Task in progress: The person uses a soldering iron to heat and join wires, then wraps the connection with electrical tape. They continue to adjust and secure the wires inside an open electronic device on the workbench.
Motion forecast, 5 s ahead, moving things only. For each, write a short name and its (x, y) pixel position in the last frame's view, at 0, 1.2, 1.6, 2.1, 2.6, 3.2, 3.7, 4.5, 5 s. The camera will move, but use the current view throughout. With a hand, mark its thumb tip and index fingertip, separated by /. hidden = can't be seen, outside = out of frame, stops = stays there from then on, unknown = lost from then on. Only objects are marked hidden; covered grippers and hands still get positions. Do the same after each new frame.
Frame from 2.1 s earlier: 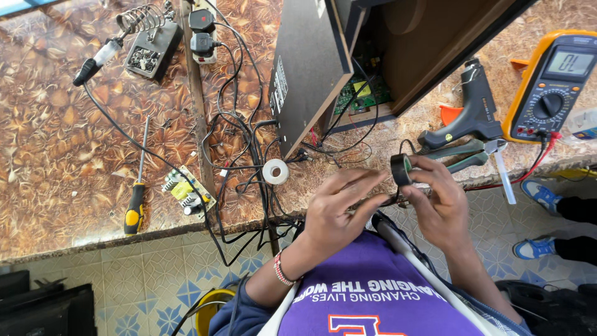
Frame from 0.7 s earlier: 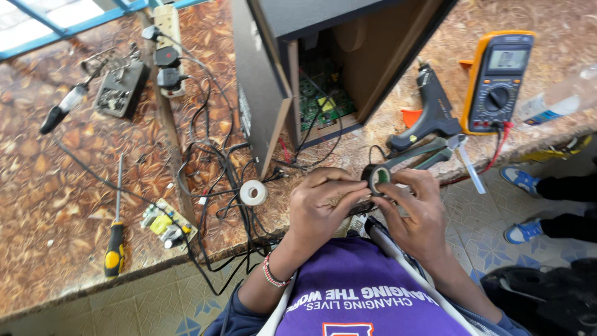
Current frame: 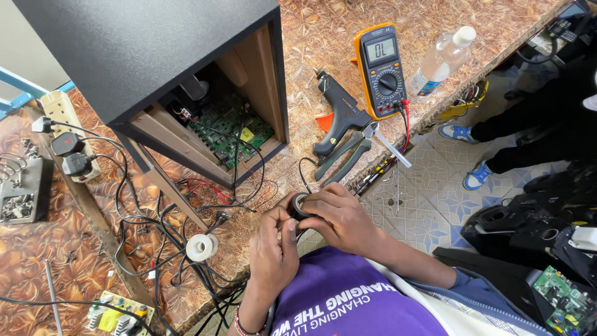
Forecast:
roll of black electrical tape: (299, 205) (284, 205) (277, 203) (272, 210) (276, 247) (285, 236) (280, 186) stops
short piece of black tape: hidden hidden hidden hidden (254, 278) (241, 267) (256, 225) (234, 214) (245, 215)
left hand: (289, 223)/(289, 219) (277, 222)/(275, 219) (267, 223)/(261, 220) (260, 233)/(257, 233) (266, 261)/(259, 268) (228, 262)/(224, 267) (257, 248)/(257, 220) (241, 224)/(236, 211) (241, 213)/(246, 218)
right hand: (301, 225)/(303, 211) (283, 225)/(282, 210) (274, 226)/(271, 211) (269, 230)/(265, 221) (281, 261)/(268, 254) (287, 263)/(282, 254) (277, 205)/(273, 197) (251, 194)/(248, 188) (253, 214)/(252, 206)

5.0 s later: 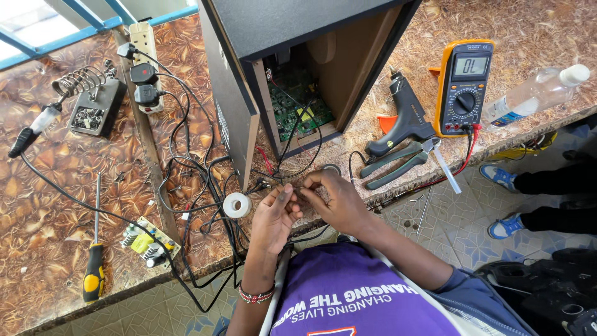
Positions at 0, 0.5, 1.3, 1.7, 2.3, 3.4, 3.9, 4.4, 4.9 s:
right hand: (305, 192)/(307, 184) (299, 201)/(300, 190) (298, 200)/(302, 190) (301, 198)/(305, 188) (304, 195)/(309, 183) (302, 186)/(302, 186) (300, 188)/(300, 185) (296, 182)/(289, 172) (292, 188)/(288, 183)

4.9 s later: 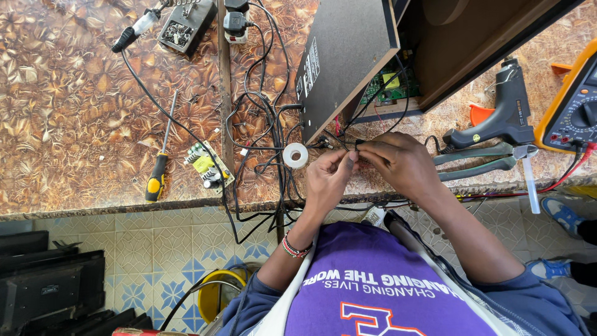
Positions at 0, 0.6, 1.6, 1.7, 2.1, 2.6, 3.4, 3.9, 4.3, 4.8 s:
short piece of black tape: (358, 145) (357, 156) (356, 160) (356, 159) (357, 155) (352, 162) (353, 158) (357, 160) (355, 155) (356, 151)
left hand: (353, 154)/(354, 154) (353, 154)/(356, 162) (354, 154)/(350, 166) (353, 153)/(349, 166) (357, 158)/(357, 149) (353, 156)/(354, 156) (351, 155)/(348, 152) (355, 155)/(353, 155) stops
right hand: (362, 152)/(359, 146) (367, 161)/(359, 159) (365, 159)/(359, 152) (366, 158)/(359, 153) (362, 155)/(361, 149) (360, 160)/(360, 153) (357, 153)/(356, 154) (361, 160)/(358, 156) (363, 154)/(357, 148) (364, 155)/(360, 147)

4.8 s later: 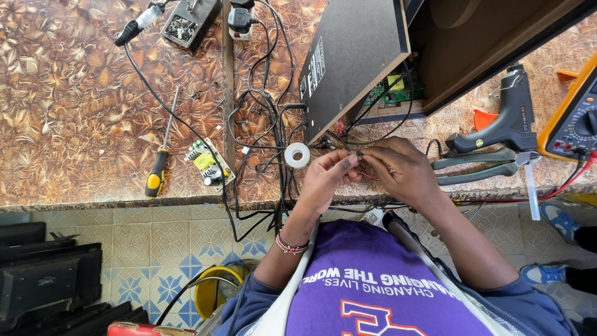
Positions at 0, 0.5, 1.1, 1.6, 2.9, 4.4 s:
left hand: (355, 155)/(358, 157) (361, 157)/(362, 159) (360, 156)/(364, 153) (357, 157)/(359, 154) (330, 181)/(335, 160) (334, 177)/(340, 173)
right hand: (367, 158)/(363, 150) (368, 163)/(367, 160) (369, 162)/(367, 158) (364, 161)/(363, 157) (412, 137)/(409, 131) (391, 92)/(394, 89)

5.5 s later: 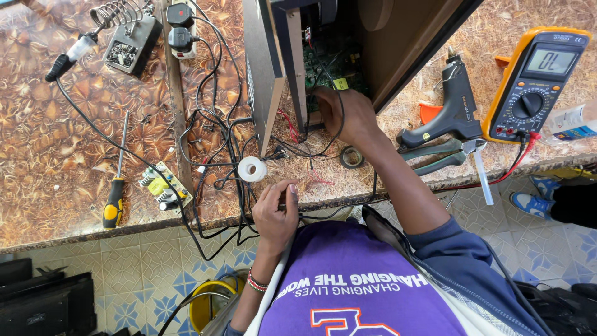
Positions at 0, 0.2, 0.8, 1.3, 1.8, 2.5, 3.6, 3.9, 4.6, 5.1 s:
right hand: (320, 99)/(311, 90) (313, 98)/(309, 85) (305, 99)/(304, 84) (312, 107)/(306, 94) (332, 110)/(357, 101) (332, 120)/(357, 106) (337, 124)/(345, 116) (342, 117)/(348, 108) (331, 85)/(347, 92) (333, 86)/(347, 92)

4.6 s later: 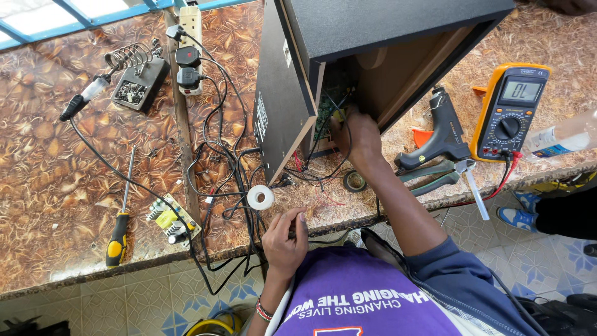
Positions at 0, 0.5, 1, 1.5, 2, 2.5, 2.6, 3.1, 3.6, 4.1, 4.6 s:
green circuit board: (336, 107) (335, 108) (335, 107) (335, 118) (333, 106) (335, 107) (336, 107) (338, 107) (332, 123) stops
right hand: (333, 116)/(346, 122) (334, 117)/(346, 122) (336, 115)/(346, 119) (335, 135)/(333, 121) (313, 118)/(309, 111) (310, 112)/(307, 111) (312, 112)/(310, 111) (332, 128)/(338, 124) (353, 196)/(347, 184) (348, 120)/(338, 111) (352, 118)/(338, 106)

